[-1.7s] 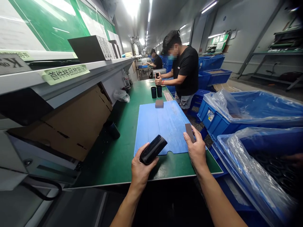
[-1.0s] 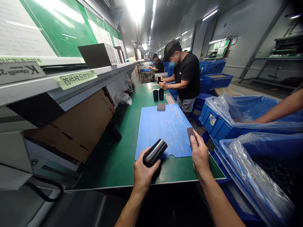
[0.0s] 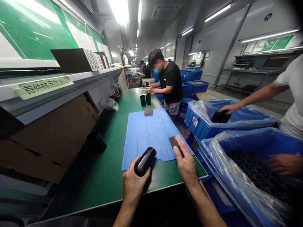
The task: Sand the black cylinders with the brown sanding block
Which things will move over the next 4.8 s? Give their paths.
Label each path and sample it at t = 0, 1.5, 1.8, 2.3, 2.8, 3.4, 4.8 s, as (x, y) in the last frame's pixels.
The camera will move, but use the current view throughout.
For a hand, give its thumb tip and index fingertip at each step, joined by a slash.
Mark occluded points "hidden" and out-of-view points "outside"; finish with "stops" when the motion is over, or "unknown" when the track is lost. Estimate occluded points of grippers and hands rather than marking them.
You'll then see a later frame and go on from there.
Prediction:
glossy black cylinder: (145, 161) (147, 160) (136, 162) (136, 163) (145, 162) stops
brown sanding block: (176, 146) (177, 149) (177, 150) (176, 150) (173, 149) (152, 158) (173, 144)
left hand: (148, 167)/(141, 157) (150, 167)/(141, 155) (143, 167)/(129, 156) (142, 168)/(130, 156) (150, 168)/(140, 157) (148, 170)/(142, 158) (147, 171)/(140, 156)
right hand: (175, 148)/(175, 137) (183, 144)/(178, 139) (183, 144)/(178, 140) (182, 145)/(178, 142) (176, 148)/(173, 138) (155, 169)/(150, 153) (171, 145)/(170, 135)

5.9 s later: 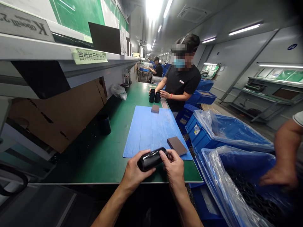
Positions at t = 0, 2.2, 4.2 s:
glossy black cylinder: (152, 160) (252, 207) (266, 184)
right hand: (162, 152)/(163, 153) (255, 221)/(252, 184) (260, 180)/(264, 180)

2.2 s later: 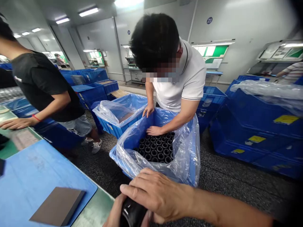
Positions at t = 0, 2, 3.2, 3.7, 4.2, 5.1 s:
glossy black cylinder: (133, 212) (160, 126) hidden hidden hidden hidden
brown sanding block: (59, 206) (59, 206) (59, 206) (59, 206) (53, 215) (65, 202)
right hand: (144, 213)/(122, 188) (157, 127)/(159, 125) (153, 124)/(155, 122) (134, 131)/(130, 134) outside/(46, 205) outside/(63, 188)

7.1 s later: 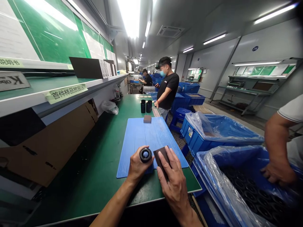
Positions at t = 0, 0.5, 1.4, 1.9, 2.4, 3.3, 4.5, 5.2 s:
brown sanding block: (163, 161) (156, 153) (154, 135) (162, 163) (148, 151) (173, 156) (152, 152) (149, 150)
left hand: (152, 157)/(149, 148) (150, 158)/(151, 151) (151, 157)/(148, 148) (150, 160)/(146, 150) (146, 158)/(148, 152) (151, 160)/(145, 152) (146, 157)/(148, 152) (147, 156)/(148, 150)
right hand: (161, 168)/(159, 153) (156, 165)/(150, 151) (155, 142)/(154, 130) (160, 170)/(158, 155) (154, 169)/(145, 155) (181, 154)/(176, 146) (153, 166)/(145, 154) (153, 166)/(144, 155)

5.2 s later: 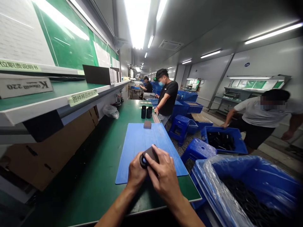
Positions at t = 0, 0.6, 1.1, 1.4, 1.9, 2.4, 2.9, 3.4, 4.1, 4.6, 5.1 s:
brown sanding block: (152, 157) (172, 163) (143, 163) (140, 158) (142, 157) (147, 158) (163, 166) (141, 162) (148, 181) (146, 171) (142, 165)
glossy black cylinder: (144, 161) (143, 167) (137, 170) (135, 169) (138, 169) (141, 169) (144, 168) (137, 172) (143, 171) (141, 170) (137, 171)
left hand: (149, 163)/(151, 157) (149, 171)/(143, 162) (143, 169)/(143, 166) (142, 168)/(144, 164) (143, 168)/(144, 165) (147, 171)/(145, 162) (150, 171)/(144, 161) (144, 172)/(144, 165) stops
right hand: (156, 174)/(148, 162) (179, 161)/(173, 154) (145, 178)/(140, 163) (145, 175)/(139, 161) (146, 173)/(141, 160) (145, 163)/(143, 152) (163, 169)/(163, 156) (144, 175)/(139, 162) stops

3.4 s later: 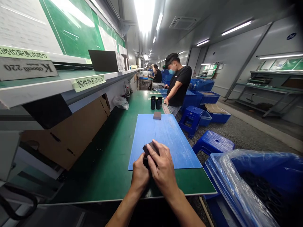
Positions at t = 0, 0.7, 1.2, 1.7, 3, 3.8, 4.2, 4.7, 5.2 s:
brown sanding block: (151, 151) (159, 169) (156, 159) (152, 154) (165, 154) (158, 158) (150, 167) (194, 145) (149, 168)
glossy black cylinder: (147, 160) (153, 159) (151, 158) (147, 159) (153, 157) (152, 158) (157, 159) (157, 157) (157, 156)
left hand: (154, 160)/(153, 153) (154, 159)/(153, 152) (154, 160)/(152, 152) (154, 160)/(153, 152) (157, 163)/(154, 153) (159, 163)/(154, 153) (158, 161)/(155, 154) (160, 163)/(155, 154) (152, 159)/(155, 155)
right hand: (155, 164)/(149, 151) (153, 164)/(149, 150) (153, 163)/(148, 150) (153, 162)/(148, 149) (162, 168)/(156, 154) (160, 164)/(154, 151) (158, 165)/(152, 151) (195, 144)/(193, 136) (151, 182)/(147, 160)

